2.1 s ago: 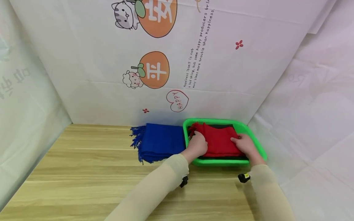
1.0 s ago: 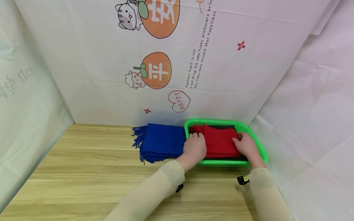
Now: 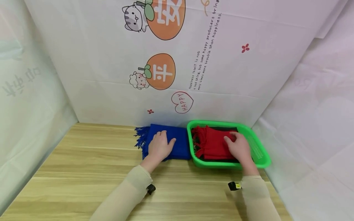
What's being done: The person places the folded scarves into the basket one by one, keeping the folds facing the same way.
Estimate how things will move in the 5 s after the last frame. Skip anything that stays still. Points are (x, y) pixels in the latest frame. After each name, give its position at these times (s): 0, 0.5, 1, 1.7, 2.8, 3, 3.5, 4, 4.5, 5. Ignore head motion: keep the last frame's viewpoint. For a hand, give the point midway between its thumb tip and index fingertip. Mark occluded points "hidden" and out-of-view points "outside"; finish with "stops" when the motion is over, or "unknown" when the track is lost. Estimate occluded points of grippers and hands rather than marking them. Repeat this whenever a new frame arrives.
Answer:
left hand: (174, 135) (161, 135) (153, 136) (149, 135) (152, 137) (153, 137) (154, 138) (155, 140) stops
right hand: (231, 134) (214, 132) (200, 132) (185, 133) (173, 141) (173, 142) (173, 144) (171, 146) (170, 147) (168, 150)

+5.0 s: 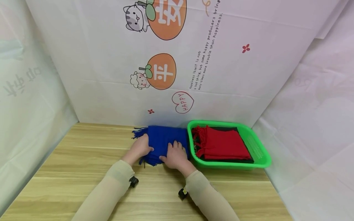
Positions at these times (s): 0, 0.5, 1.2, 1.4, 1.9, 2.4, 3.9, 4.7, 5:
folded blue fringed scarf: (164, 144) (160, 146) (158, 147) (158, 147) (159, 147) (158, 147) (157, 149) (154, 149) (155, 147)
left hand: (153, 141) (148, 144) (146, 144) (146, 144) (149, 148) (150, 147) (147, 141) (143, 138) (144, 137)
right hand: (168, 150) (165, 153) (173, 145) (176, 144) (180, 142) (180, 143) (176, 143) (172, 142) (173, 140)

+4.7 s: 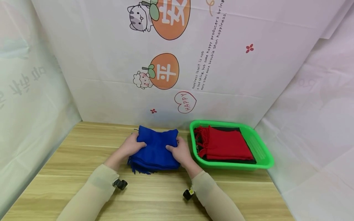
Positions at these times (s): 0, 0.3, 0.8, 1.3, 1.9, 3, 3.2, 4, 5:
folded blue fringed scarf: (157, 149) (157, 146) (161, 143) (166, 141) (174, 140) (193, 140) (197, 140) (213, 139) (226, 140)
left hand: (146, 138) (146, 137) (149, 132) (154, 129) (161, 128) (182, 131) (186, 131) (200, 132) (214, 134)
right hand: (175, 141) (175, 140) (180, 136) (186, 134) (193, 134) (212, 134) (216, 134) (231, 133) (245, 133)

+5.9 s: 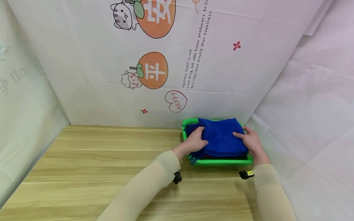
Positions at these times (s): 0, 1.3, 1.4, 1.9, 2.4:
folded blue fringed scarf: (220, 138) (215, 140) (215, 140) stops
left hand: (209, 133) (213, 136) (213, 137) (210, 141) (210, 143)
right hand: (238, 130) (225, 132) (223, 133) (219, 137) (217, 138)

